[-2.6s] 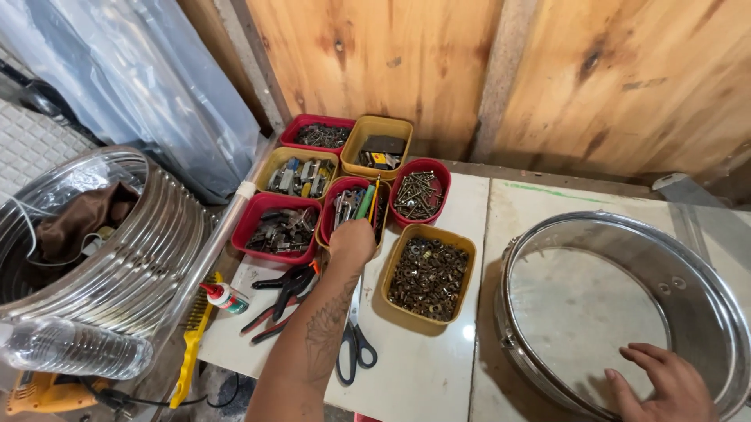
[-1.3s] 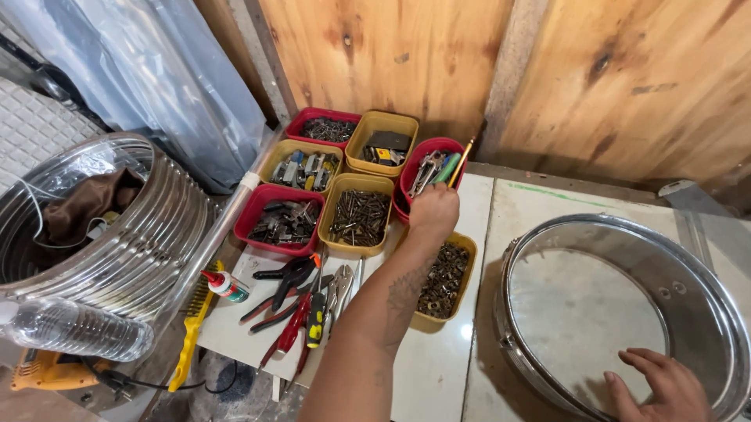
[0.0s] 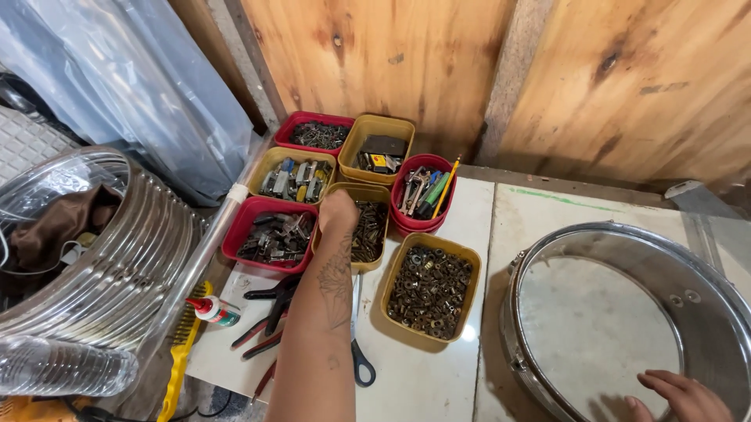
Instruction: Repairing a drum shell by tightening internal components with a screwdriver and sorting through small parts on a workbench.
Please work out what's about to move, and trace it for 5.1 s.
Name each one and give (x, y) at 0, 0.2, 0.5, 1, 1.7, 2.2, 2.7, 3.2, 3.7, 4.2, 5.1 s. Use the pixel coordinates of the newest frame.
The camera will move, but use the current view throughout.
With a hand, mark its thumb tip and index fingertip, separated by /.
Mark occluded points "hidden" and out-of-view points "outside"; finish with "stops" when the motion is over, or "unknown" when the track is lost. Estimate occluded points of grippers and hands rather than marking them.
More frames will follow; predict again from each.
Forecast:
metal tension rod: hidden hidden (350, 212) (380, 258) hidden hidden hidden hidden hidden hidden hidden
left hand: (346, 206)/(344, 203) (345, 211)/(341, 203) (350, 216)/(349, 192) (382, 269)/(380, 244) (345, 210)/(344, 206) (340, 214)/(338, 198) (351, 218)/(363, 215) (340, 238)/(345, 231) (360, 239)/(368, 225) (352, 227)/(357, 225) (394, 268)/(403, 265)

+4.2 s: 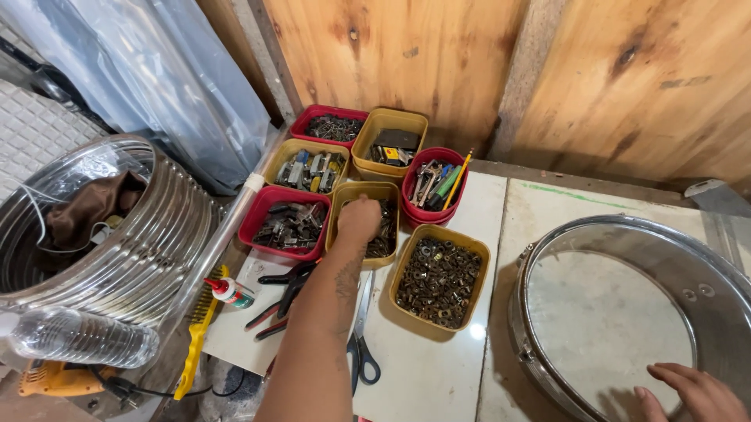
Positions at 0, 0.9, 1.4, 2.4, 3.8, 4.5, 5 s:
metal tension rod: hidden hidden hidden hidden (358, 219) (418, 276) (441, 320)
left hand: (365, 219)/(370, 217) (405, 256)/(414, 253) (351, 204)/(347, 204) (347, 219)/(354, 215) (353, 221)/(355, 217) (418, 278)/(411, 246) (433, 310)/(426, 262)

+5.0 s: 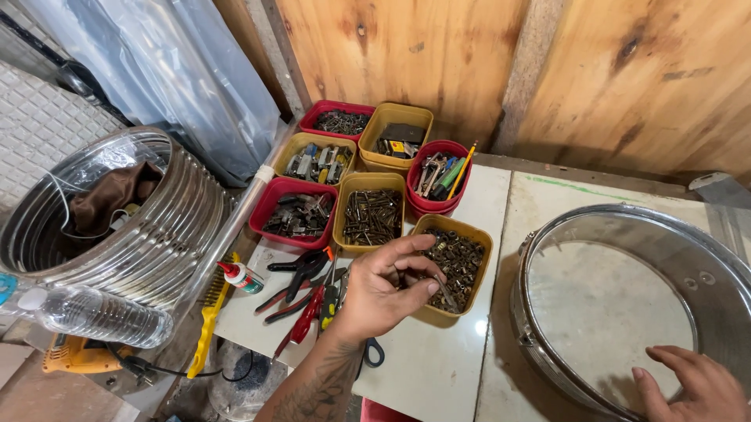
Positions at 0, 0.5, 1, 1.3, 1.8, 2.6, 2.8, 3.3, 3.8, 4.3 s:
metal tension rod: (446, 294) (491, 314) (556, 342) (542, 343) (528, 337) hidden hidden hidden hidden hidden
left hand: (439, 285)/(432, 239) (484, 310)/(483, 304) (541, 344)/(543, 340) (496, 322)/(497, 311) (442, 350)/(435, 338) (414, 228)/(409, 219) (415, 180)/(415, 175) (445, 180)/(437, 169) (420, 186)/(409, 189) (410, 184)/(408, 193)
right hand: (634, 368)/(647, 349) (635, 365)/(644, 355) (569, 350)/(568, 338) (556, 343)/(552, 336) (540, 336)/(536, 331) (534, 344)/(531, 333) stops

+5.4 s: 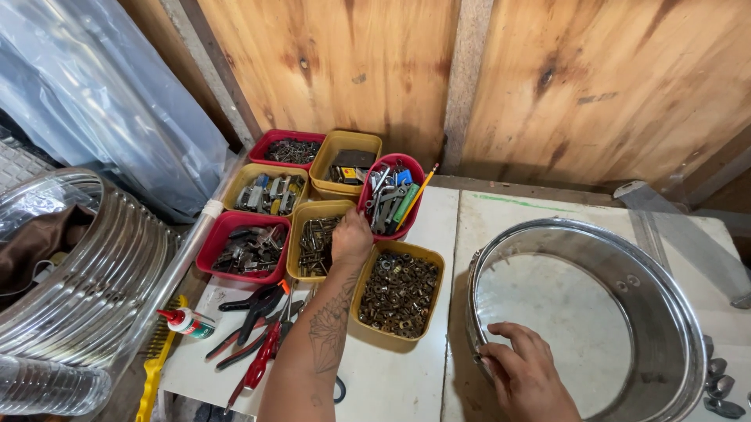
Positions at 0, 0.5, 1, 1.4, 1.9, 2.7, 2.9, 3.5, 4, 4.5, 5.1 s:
red plastic tub of small tools with pencil: (392, 196) (391, 195) (366, 222) (366, 282) (373, 313) (383, 327) (392, 334) (424, 400) (432, 413) stops
left hand: (362, 215)/(357, 211) (361, 207)/(362, 218) (328, 239)/(333, 249) (325, 296)/(325, 305) (332, 328)/(329, 331) (340, 344)/(338, 346) (349, 352)/(347, 354) (372, 394)/(372, 397) outside/(427, 388) outside/(418, 382) outside
right hand: (485, 363)/(483, 351) (483, 362)/(483, 350) (486, 361)/(483, 349) (487, 361)/(482, 352) (483, 363)/(483, 359) (482, 360)/(479, 356) (482, 369)/(481, 352) outside/(430, 406) outside/(432, 420) outside/(442, 420) outside

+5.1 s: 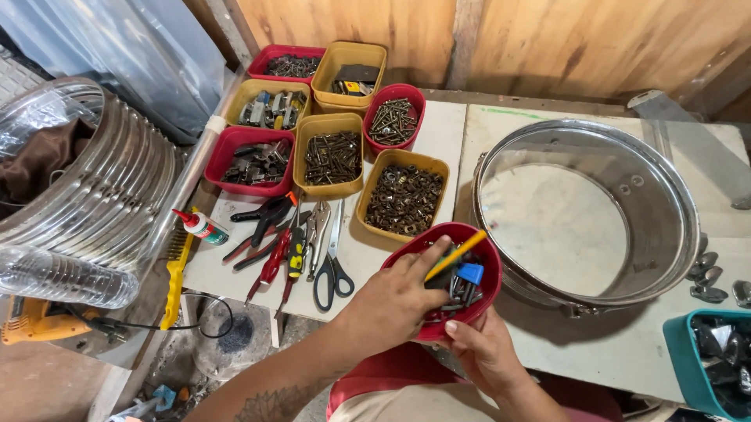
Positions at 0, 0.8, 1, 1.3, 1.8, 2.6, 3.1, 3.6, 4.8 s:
red plastic tub of small tools with pencil: (444, 281) (433, 288) (429, 289) (425, 293) (426, 290) (434, 282) (425, 279) (389, 236) (400, 99)
left hand: (417, 308)/(443, 305) (433, 323)/(438, 306) (435, 319)/(435, 310) (431, 335)/(446, 307) (430, 318)/(443, 306) (433, 298)/(443, 292) (366, 249)/(368, 268) (351, 257)/(365, 258) (403, 151)/(405, 137)
right hand: (447, 324)/(449, 293) (439, 327)/(444, 290) (437, 328)/(439, 297) (435, 330)/(437, 301) (433, 326)/(439, 291) (441, 318)/(441, 292) (439, 316)/(435, 290) (425, 282)/(443, 245) (560, 238)/(567, 224)

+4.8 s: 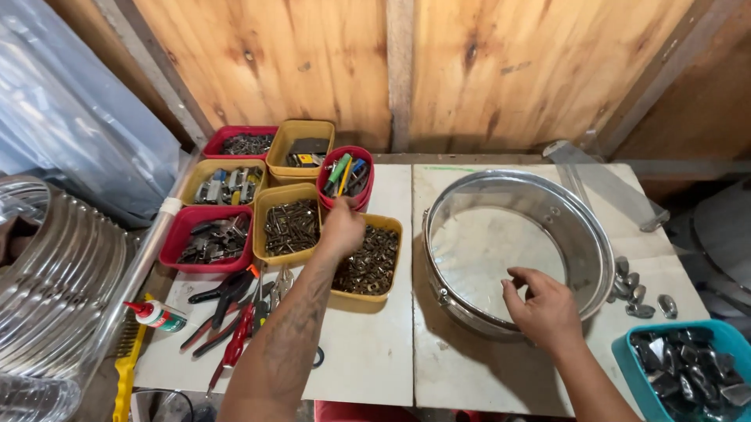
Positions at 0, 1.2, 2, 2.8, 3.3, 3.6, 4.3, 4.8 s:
chrome drum shell with hoop: (518, 252) (518, 252) (518, 252) (518, 252) (518, 252) (518, 252) (523, 256) (501, 246)
left hand: (357, 219)/(357, 206) (436, 301)/(449, 300) (458, 301)/(440, 290) (442, 292)/(453, 287) (440, 285)/(455, 282) (405, 287)/(403, 262) (415, 287)/(450, 251) (431, 339)/(470, 295)
right hand: (507, 284)/(510, 270) (512, 280)/(514, 271) (511, 280)/(514, 271) (511, 279)/(514, 271) (512, 281)/(515, 272) (511, 279)/(514, 270) (515, 318)/(530, 296) (558, 295)/(563, 260)

